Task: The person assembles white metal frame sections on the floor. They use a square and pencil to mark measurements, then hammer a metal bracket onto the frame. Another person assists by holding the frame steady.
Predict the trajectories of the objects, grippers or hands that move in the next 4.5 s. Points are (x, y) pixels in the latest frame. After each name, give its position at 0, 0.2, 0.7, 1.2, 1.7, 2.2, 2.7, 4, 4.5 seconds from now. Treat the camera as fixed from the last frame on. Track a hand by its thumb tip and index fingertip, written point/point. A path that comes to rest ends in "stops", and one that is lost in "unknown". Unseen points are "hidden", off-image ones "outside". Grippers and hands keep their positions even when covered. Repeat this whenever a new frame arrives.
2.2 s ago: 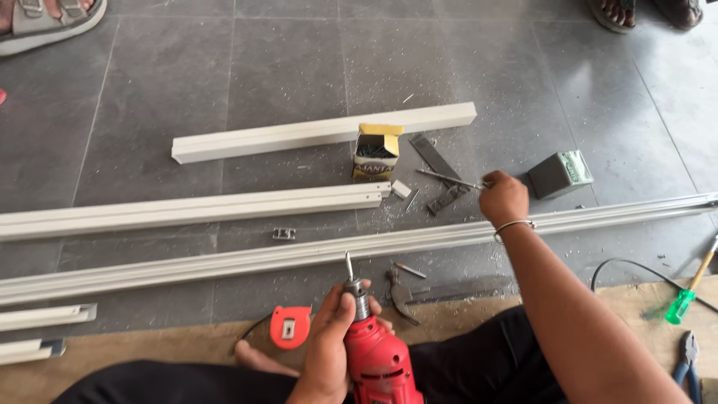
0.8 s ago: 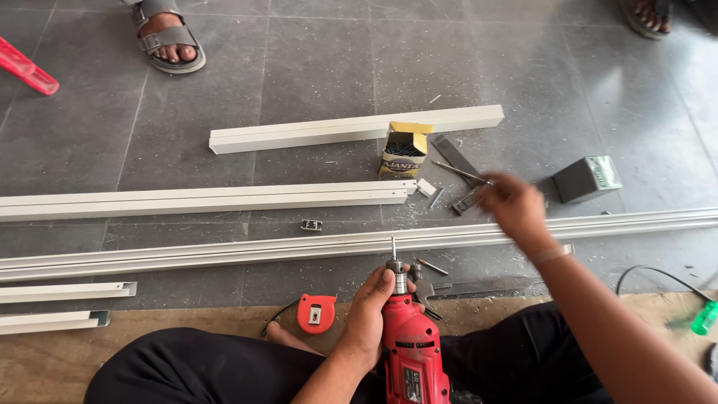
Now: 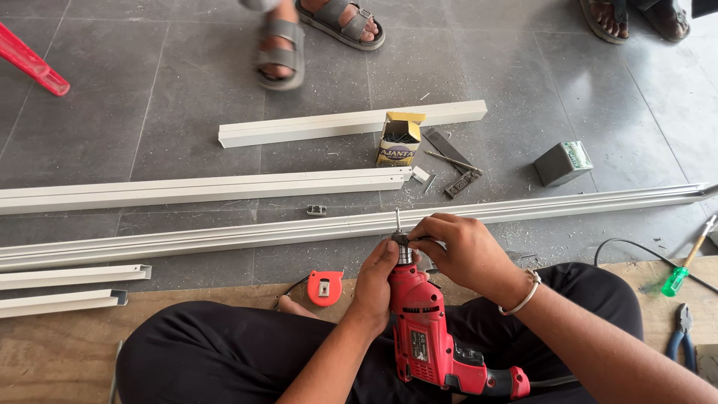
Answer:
red electric drill: (426, 331) (427, 334) (429, 345) (430, 370) (434, 378) (437, 384) (436, 382) (437, 389) outside
black chuck key: (413, 240) (415, 241) (412, 252) (422, 263) (426, 275) (429, 286) (426, 279) hidden hidden
left hand: (390, 240)/(411, 247) (391, 242)/(413, 247) (390, 251)/(413, 258) (396, 267)/(419, 276) (396, 278)/(420, 272) (405, 285)/(426, 288) (407, 286)/(429, 300) (412, 294)/(434, 307) (434, 321)/(462, 336)
right hand: (413, 246)/(416, 237) (415, 248)/(419, 239) (416, 258)/(416, 253) (425, 266)/(426, 246) (407, 270)/(388, 244) (429, 263)/(428, 251) (445, 313)/(440, 298) (453, 317)/(434, 301) (468, 352)/(466, 323)

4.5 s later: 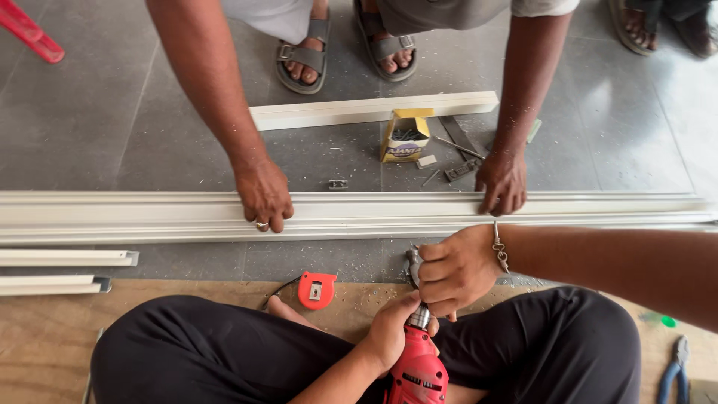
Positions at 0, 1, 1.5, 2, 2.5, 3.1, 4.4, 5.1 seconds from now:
red electric drill: (417, 370) (413, 385) (422, 366) (597, 327) (587, 301) hidden outside outside
metal try square: (462, 149) (462, 149) (462, 149) (462, 149) (462, 149) (466, 148) (375, 278) (386, 275)
short dark pencil: hidden (428, 256) (428, 256) (428, 256) (421, 261) (412, 268) hidden (390, 264)
left hand: (414, 292)/(440, 308) (395, 299)/(412, 316) (369, 272)/(388, 282) (512, 279)/(500, 260) (414, 264)/(416, 260) (408, 277)/(402, 268) (354, 263)/(378, 266) (378, 295)/(392, 274)
right hand: (442, 320)/(443, 293) (415, 303)/(422, 328) (476, 271)/(487, 259) (574, 338)/(593, 276) (587, 346)/(591, 315) (439, 186)/(442, 180) (375, 300)/(380, 261) (385, 281)/(378, 277)

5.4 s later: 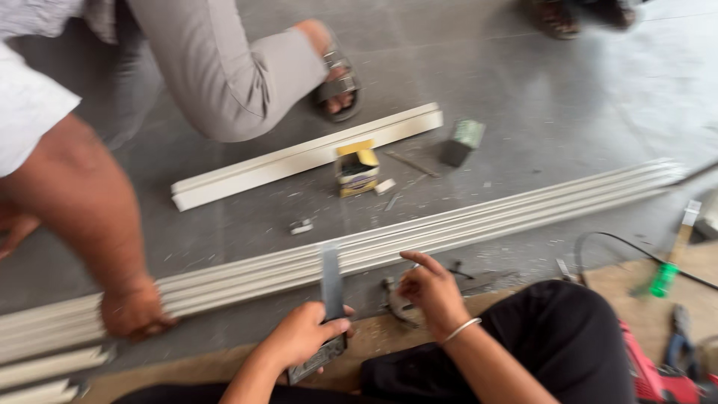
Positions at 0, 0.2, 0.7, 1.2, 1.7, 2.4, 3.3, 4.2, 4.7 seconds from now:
metal try square: (330, 314) (313, 318) (265, 266) (290, 267) (293, 264) (297, 265) (299, 265) (299, 267) hidden
short dark pencil: (360, 289) (355, 289) (342, 289) (358, 305) (363, 235) (366, 237) stops
red tape measure: (297, 340) (297, 340) (297, 340) (361, 363) (368, 368) stops
left hand: (346, 325)/(348, 317) (330, 340)/(327, 316) (284, 318)/(256, 245) (291, 307)/(297, 270) (294, 320)/(307, 272) (321, 317)/(317, 270) stops
right hand: (410, 275)/(402, 257) (382, 285)/(375, 266) (348, 335)/(336, 303) (375, 364)/(352, 319) (361, 284)/(352, 238) (362, 288)/(353, 242) (364, 291)/(356, 243) stops

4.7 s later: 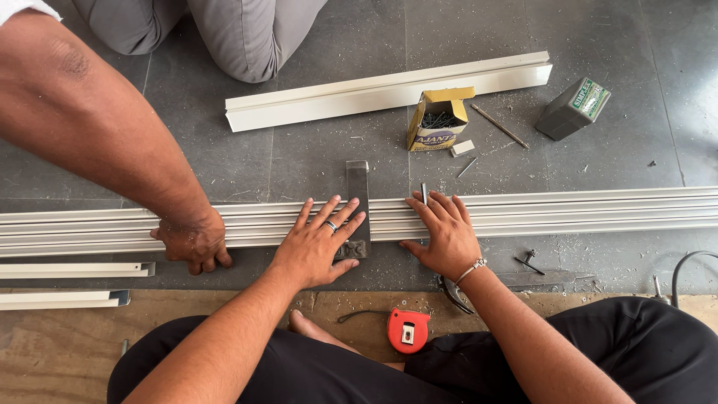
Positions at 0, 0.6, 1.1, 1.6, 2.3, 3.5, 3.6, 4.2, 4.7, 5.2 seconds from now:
short dark pencil: (424, 194) (425, 194) (425, 195) (412, 218) stops
right hand: (402, 245)/(408, 198) (402, 245)/(410, 198) (404, 245)/(411, 198) (405, 246)/(408, 231) stops

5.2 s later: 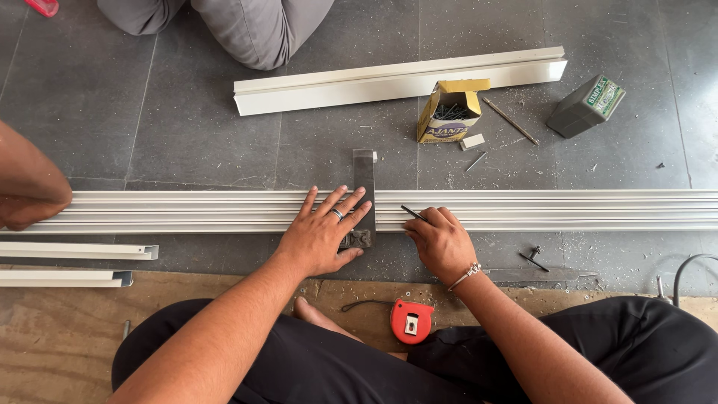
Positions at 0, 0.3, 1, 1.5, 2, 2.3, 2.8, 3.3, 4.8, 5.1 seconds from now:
short dark pencil: (413, 213) (413, 214) (410, 216) (416, 210) (434, 209) (437, 205) (394, 202) (390, 227) (392, 211) (393, 269)
right hand: (409, 232)/(407, 226) (408, 233)/(407, 226) (405, 235)/(405, 228) (407, 234)/(408, 224) (439, 203)/(437, 186) (448, 194)/(438, 197) (397, 208)/(401, 202) (384, 227)/(387, 224) (387, 212)/(391, 209) (386, 267)/(391, 267)

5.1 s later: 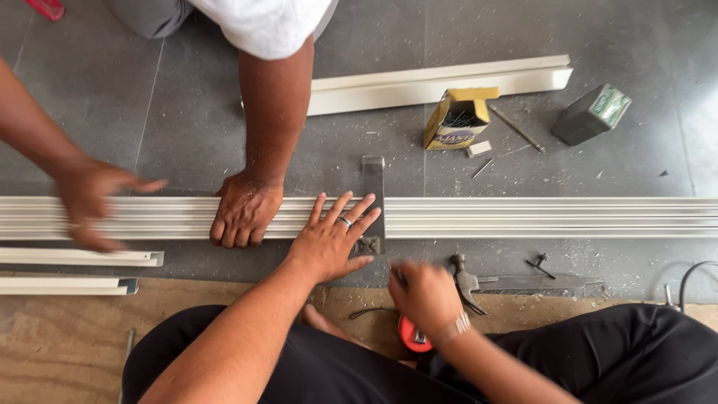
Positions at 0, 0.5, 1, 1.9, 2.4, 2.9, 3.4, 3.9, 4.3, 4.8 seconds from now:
metal try square: (372, 208) (338, 200) hidden hidden hidden hidden hidden hidden hidden hidden
short dark pencil: (399, 275) (462, 230) (456, 216) (451, 181) (452, 197) (448, 194) (447, 192) (457, 177) (456, 185) (467, 165)
long white metal frame section: (388, 208) (388, 208) (388, 208) (388, 208) (381, 201) (380, 201) (380, 199) (386, 174) (386, 183) (389, 176)
left hand: (368, 259)/(375, 210) (320, 247)/(335, 204) (74, 378)/(55, 356) (330, 221)/(317, 191) (335, 210)/(330, 203) (330, 208)/(327, 211) (326, 204)/(324, 208) (329, 188)/(327, 186) (343, 202)/(335, 177) (333, 199)/(328, 175)
right hand: (392, 273)/(397, 273) (459, 236)/(462, 224) (452, 219)/(441, 209) (444, 208)/(444, 192) (444, 208)/(443, 202) (444, 208)/(446, 205) (445, 207)/(447, 205) (450, 194)/(457, 191) (456, 202)/(457, 197) (456, 200)/(460, 173)

